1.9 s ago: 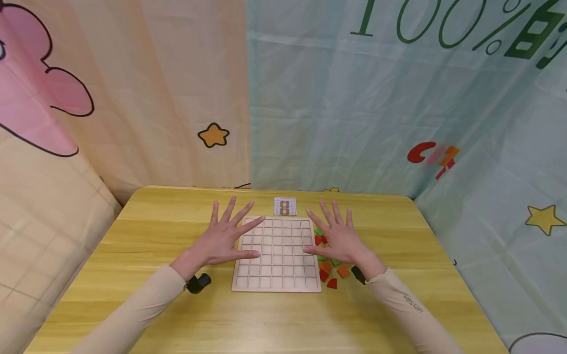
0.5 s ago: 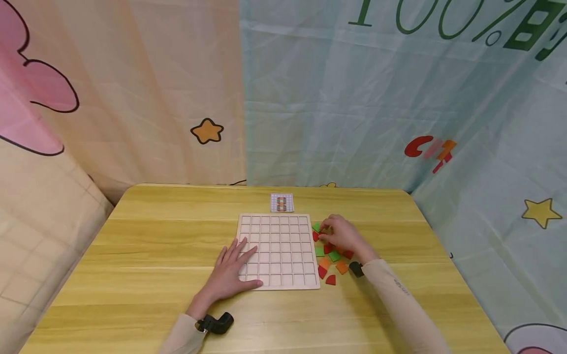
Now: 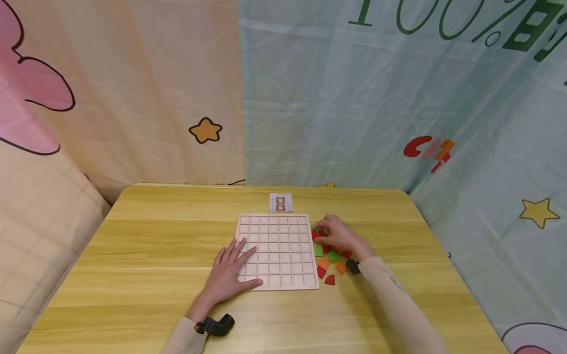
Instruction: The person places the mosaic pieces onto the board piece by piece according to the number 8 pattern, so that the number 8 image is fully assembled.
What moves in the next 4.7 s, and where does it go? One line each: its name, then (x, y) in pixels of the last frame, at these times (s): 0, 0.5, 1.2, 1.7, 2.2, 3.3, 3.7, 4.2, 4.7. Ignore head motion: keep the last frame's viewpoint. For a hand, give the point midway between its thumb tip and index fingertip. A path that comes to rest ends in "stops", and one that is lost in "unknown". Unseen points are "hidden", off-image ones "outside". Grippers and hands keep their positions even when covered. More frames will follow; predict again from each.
red quarter-circle tile: (315, 236) (316, 235) (313, 226) (280, 225) (267, 227) stops
right hand: (312, 238) (312, 238) (308, 230) (276, 227) (265, 226) (263, 229) (264, 229) (265, 231) (270, 226)

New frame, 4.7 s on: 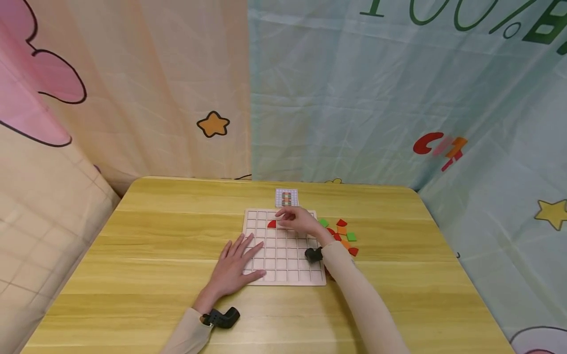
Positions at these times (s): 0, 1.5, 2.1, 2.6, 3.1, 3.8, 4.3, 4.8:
orange square tile: (342, 230) (341, 230) (327, 220) (288, 222) (280, 224) stops
right hand: (276, 221) (342, 232) (328, 222) (290, 222) (280, 222) (279, 226) (312, 225) (330, 243)

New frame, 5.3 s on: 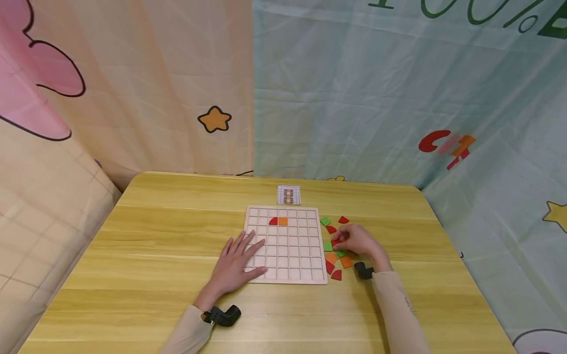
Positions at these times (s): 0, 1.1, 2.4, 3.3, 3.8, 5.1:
red quarter-circle tile: (335, 243) (323, 235) (295, 217) (292, 221) stops
right hand: (333, 246) (322, 240) (292, 220) (291, 224) (302, 226) (326, 241)

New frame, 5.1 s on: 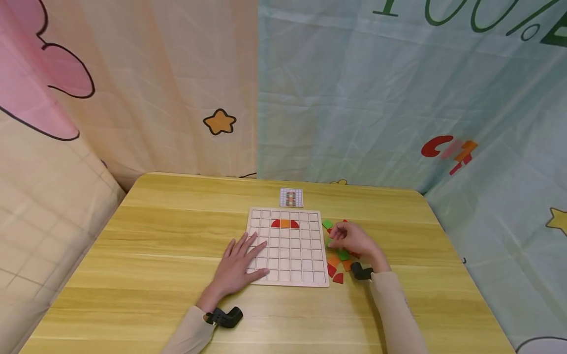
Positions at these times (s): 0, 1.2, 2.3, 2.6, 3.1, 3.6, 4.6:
green square tile: (329, 242) (275, 231) stops
right hand: (328, 244) (272, 231) (310, 230) (323, 226) (326, 225) (327, 227) (319, 222)

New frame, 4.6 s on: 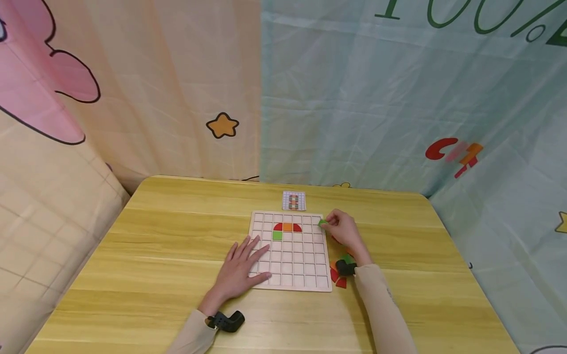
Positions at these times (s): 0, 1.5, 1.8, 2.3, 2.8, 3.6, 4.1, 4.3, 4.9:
green square tile: (322, 222) (297, 236) stops
red quarter-circle tile: (349, 226) (349, 226) (349, 226) (348, 226) (348, 225) (337, 222) (284, 241) (278, 244) (277, 244)
right hand: (322, 225) (296, 237) (306, 235) (338, 234) (347, 226) (335, 227) (283, 241) (276, 244) (277, 244)

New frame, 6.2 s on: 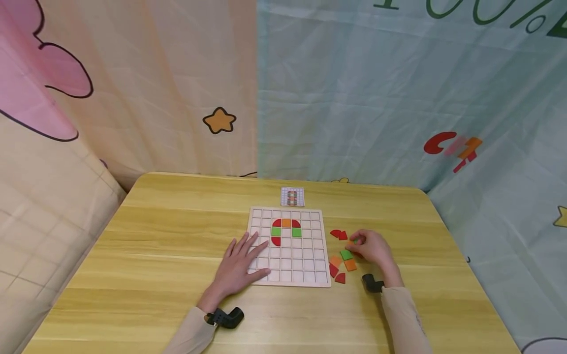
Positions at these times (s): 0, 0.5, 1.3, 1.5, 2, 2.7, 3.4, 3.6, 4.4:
orange square tile: (351, 245) (350, 244) (337, 232) (313, 237) (286, 241) stops
right hand: (348, 245) (348, 245) (332, 240) (312, 239) (285, 241) (284, 245) (333, 234) (338, 233) (333, 233)

